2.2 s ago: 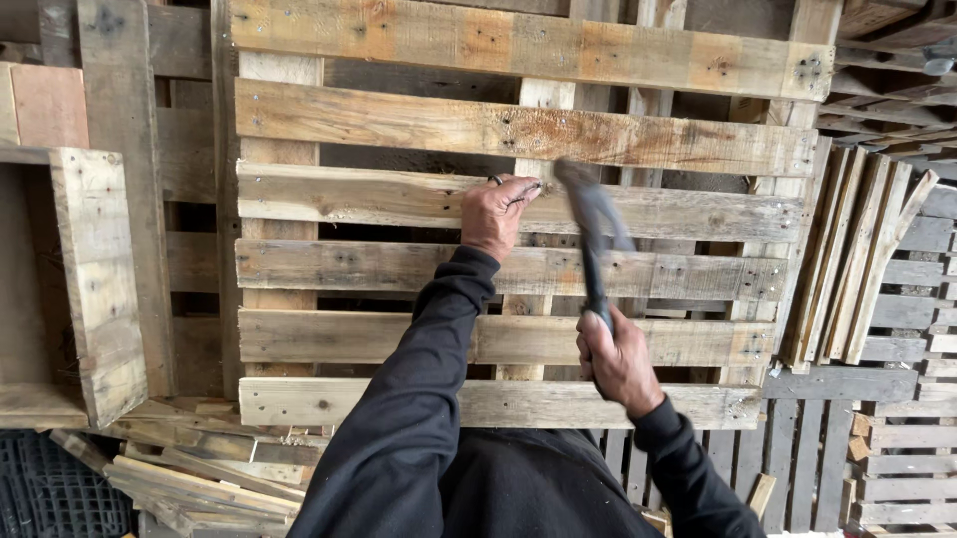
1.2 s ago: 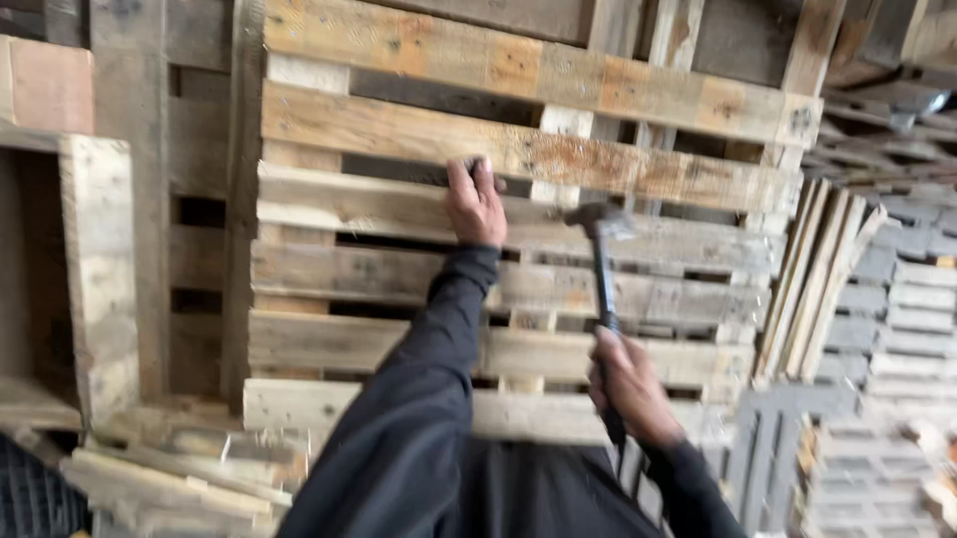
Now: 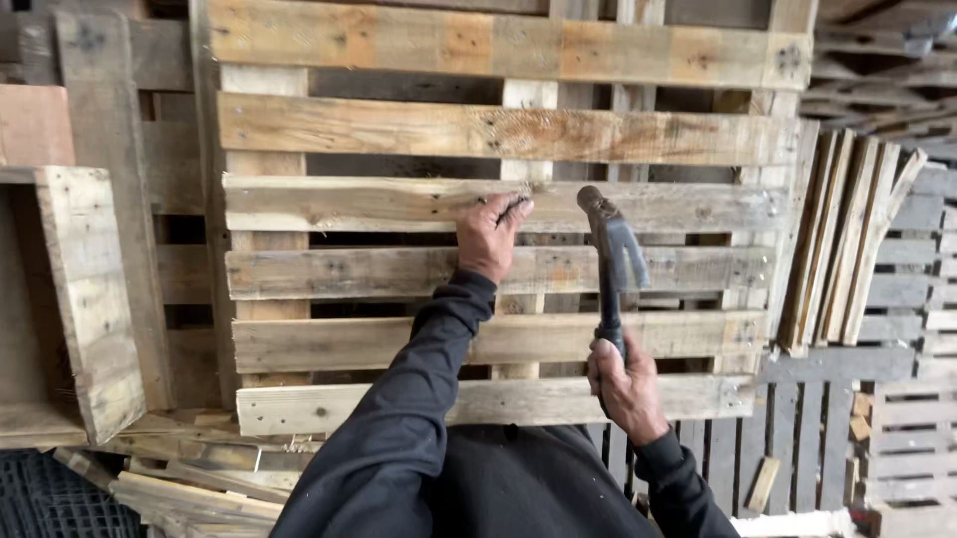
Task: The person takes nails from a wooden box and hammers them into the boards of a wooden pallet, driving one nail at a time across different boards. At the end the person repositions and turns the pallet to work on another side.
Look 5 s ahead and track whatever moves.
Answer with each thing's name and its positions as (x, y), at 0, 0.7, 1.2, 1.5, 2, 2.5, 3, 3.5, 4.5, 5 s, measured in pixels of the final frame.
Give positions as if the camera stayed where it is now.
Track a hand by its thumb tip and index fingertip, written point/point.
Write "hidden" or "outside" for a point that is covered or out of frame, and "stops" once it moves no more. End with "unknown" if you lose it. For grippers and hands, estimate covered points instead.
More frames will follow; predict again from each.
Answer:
claw hammer with black grip: (610, 291) (647, 277) (785, 244) (584, 278) (603, 282) (577, 276) (569, 347) (598, 346) (745, 396) (904, 486)
bunch of nails: (501, 208) (507, 210) (458, 151) (455, 150) (470, 157) (469, 214) (461, 280) (511, 256) (471, 234) (471, 231)
left hand: (529, 204)/(524, 195) (531, 201)/(536, 191) (462, 134)/(462, 121) (454, 133)/(454, 118) (476, 126)/(472, 111) (456, 187)/(471, 174) (464, 247)/(480, 248) (544, 253)/(539, 240) (484, 213)/(480, 222) (481, 217)/(477, 226)
right hand: (599, 335)/(594, 345) (642, 338)/(623, 341) (740, 319)/(700, 311) (609, 323)/(607, 318) (612, 309)/(605, 332) (583, 320)/(579, 339) (566, 389)/(555, 407) (584, 398)/(571, 407) (727, 427)/(682, 410) (840, 452)/(779, 438)

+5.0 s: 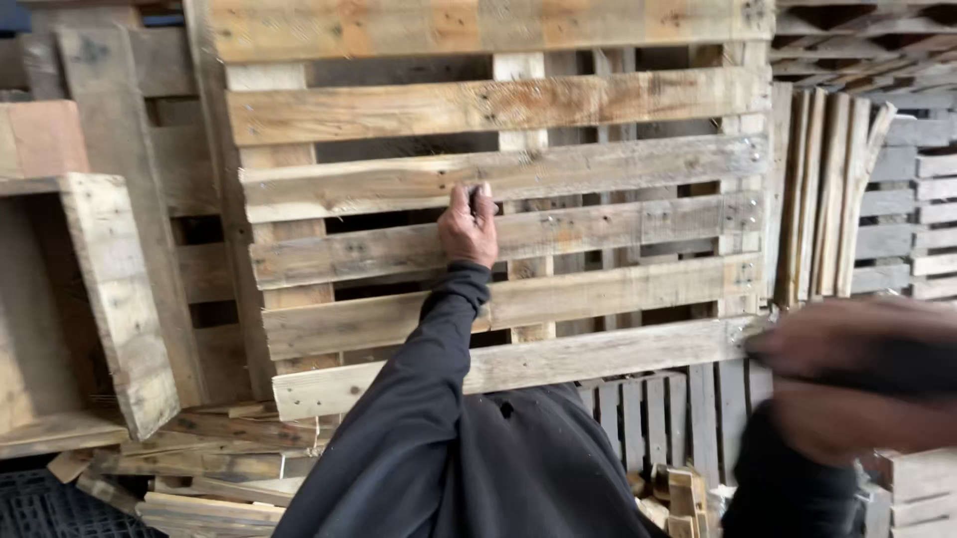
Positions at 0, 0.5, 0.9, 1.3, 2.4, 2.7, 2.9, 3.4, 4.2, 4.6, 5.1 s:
claw hammer with black grip: (890, 366) (717, 299) (628, 265) (577, 281) (594, 315) (600, 314) (812, 461) (847, 445) (753, 325) (565, 307) (589, 298)
bunch of nails: (474, 200) (475, 199) (469, 186) (491, 242) (490, 246) (486, 239) (463, 201) (457, 203) (459, 200) (455, 196) (466, 253)
left hand: (483, 186)/(479, 196) (483, 192)/(485, 190) (480, 176)/(477, 186) (473, 202)/(489, 205) (522, 243)/(518, 230) (516, 237)/(516, 228) (474, 189)/(472, 185) (465, 187)/(462, 192) (467, 179)/(465, 185) (465, 172)/(461, 178) (462, 222)/(477, 218)
right hand: (832, 347)/(777, 346) (882, 346)/(822, 342) (614, 335)/(599, 346) (577, 323)/(567, 343) (581, 368)/(572, 370) (599, 374)/(585, 376) (683, 448)/(648, 397) (701, 385)/(654, 360) (747, 348)/(706, 346) (567, 359)/(563, 370) (586, 343)/(573, 360)

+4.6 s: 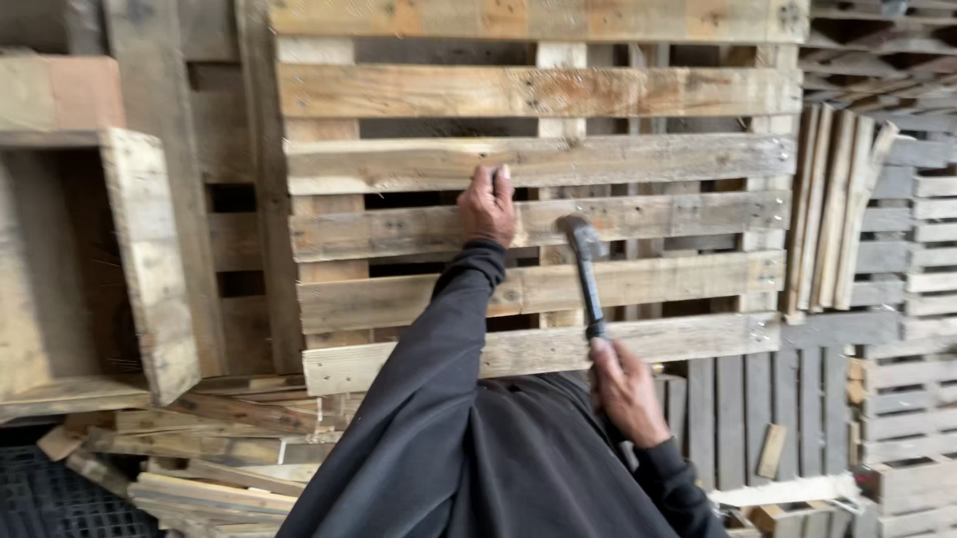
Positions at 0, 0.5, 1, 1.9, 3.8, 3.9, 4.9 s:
claw hammer with black grip: (591, 296) (614, 288) (605, 360) (584, 354) (650, 314) (731, 382) (604, 330)
bunch of nails: (493, 181) (500, 238) (509, 293) (523, 274) (490, 254) (491, 257) (505, 276)
left hand: (506, 157)/(500, 164) (497, 207)/(513, 204) (523, 267)/(531, 276) (547, 279)/(542, 271) (501, 251)/(497, 250) (500, 250)/(497, 251) (495, 260)/(510, 247)
right hand: (592, 346)/(586, 358) (610, 332)/(595, 349) (588, 405)/(568, 413) (577, 400)/(561, 411) (639, 375)/(613, 398) (752, 387)/(705, 395) (597, 388)/(588, 392)

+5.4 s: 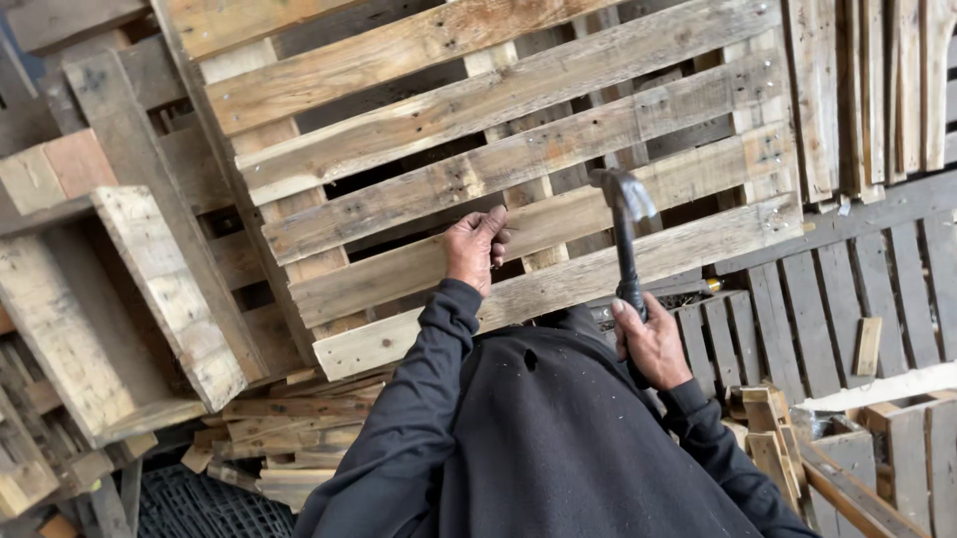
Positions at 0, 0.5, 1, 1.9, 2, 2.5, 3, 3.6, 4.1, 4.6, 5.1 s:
claw hammer with black grip: (627, 262) (606, 299) (630, 333) (817, 413) (833, 490) (849, 454) (867, 415) (591, 309) (592, 355) (585, 364) (608, 362)
bunch of nails: (493, 239) (494, 222) (528, 234) (478, 209) (479, 207) (484, 202) (484, 201) (482, 232) (540, 281) (541, 283) (526, 226)
left hand: (498, 209)/(499, 223) (517, 234)/(510, 230) (551, 239)/(554, 229) (496, 194)/(484, 195) (487, 204)/(484, 194) (491, 198)/(493, 191) (488, 200)/(489, 176) (506, 227)/(507, 230) (564, 286)/(567, 276) (568, 295)/(572, 283) (541, 214)/(538, 215)
right hand: (617, 303)/(617, 308) (578, 354)/(585, 345) (591, 381)/(587, 376) (766, 481)/(707, 415) (732, 454)/(678, 398) outside/(869, 510) (889, 488)/(859, 438) (568, 347)/(573, 344) (566, 393)/(568, 396) (573, 412)/(568, 423) (594, 407)/(585, 419)

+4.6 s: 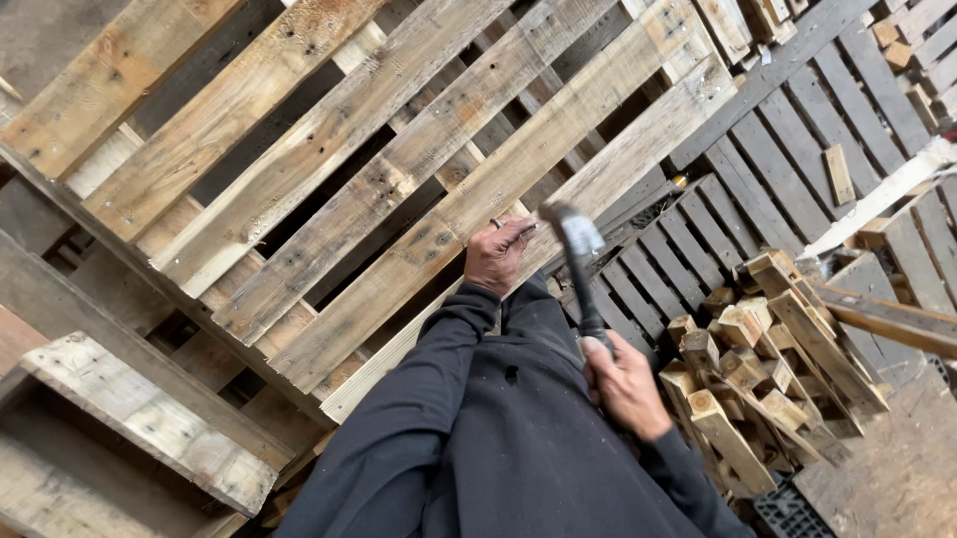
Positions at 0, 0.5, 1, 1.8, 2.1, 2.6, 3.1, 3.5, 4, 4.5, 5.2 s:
claw hammer with black grip: (582, 291) (603, 279) (594, 285) (775, 292) (587, 287) (582, 223) (546, 63) (483, 143) (370, 234) (221, 364) (158, 431)
bunch of nails: (507, 235) (466, 185) (464, 183) (461, 177) (465, 172) (451, 171) (438, 183) (488, 208) (176, 422) hidden hidden
left hand: (537, 234)/(535, 221) (474, 167)/(473, 170) (471, 167)/(471, 174) (473, 165)/(474, 173) (473, 153)/(472, 163) (460, 156)/(459, 157) (408, 169)/(430, 164) (451, 203)/(467, 192) (143, 436)/(155, 426) (174, 382)/(181, 348) (178, 426)/(159, 441)
right hand: (589, 341)/(590, 354) (607, 327)/(604, 342) (590, 327)/(586, 345) (661, 343)/(643, 327) (586, 327)/(592, 345) (605, 253)/(616, 266) (592, 105)/(609, 101) (546, 166)/(548, 154) (417, 256)/(430, 236) (303, 368)/(281, 334) (493, 214)/(497, 198)

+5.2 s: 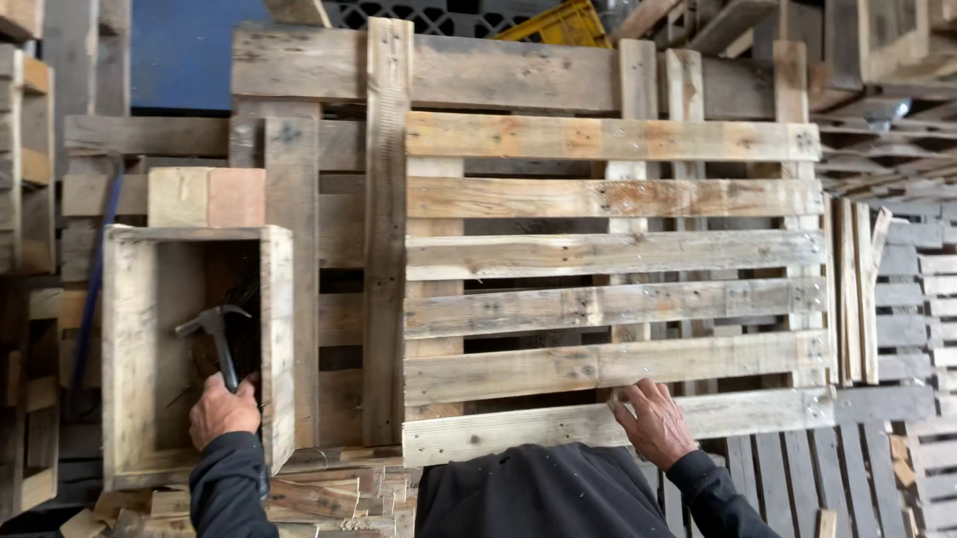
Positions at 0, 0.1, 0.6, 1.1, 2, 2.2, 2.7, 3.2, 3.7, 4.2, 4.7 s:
claw hammer with black grip: (226, 363) (224, 358) (226, 388) stops
slatted wooden pallet: (616, 278) (616, 278) (611, 276) (593, 274) (730, 170) (695, 163) (564, 214) (531, 244) (529, 268) (540, 304) (528, 271)
left hand: (250, 374)/(220, 372) (255, 366)/(200, 356) (442, 442)/(441, 437) (464, 439)/(415, 383) (565, 266)/(521, 207) (561, 257)/(533, 207) (403, 238)/(402, 173) (395, 304)/(355, 276) (386, 398)/(358, 388) (380, 394)/(346, 387) (363, 358)/(356, 351)
right hand: (613, 406)/(621, 396) (615, 412)/(626, 396) (653, 388)/(671, 404) (821, 381)/(766, 309) (727, 286)/(739, 259) (736, 250)/(745, 226) (723, 232)/(719, 223) (624, 422)/(638, 384) (614, 402)/(616, 375) (620, 410)/(643, 372) (622, 371)/(645, 343)

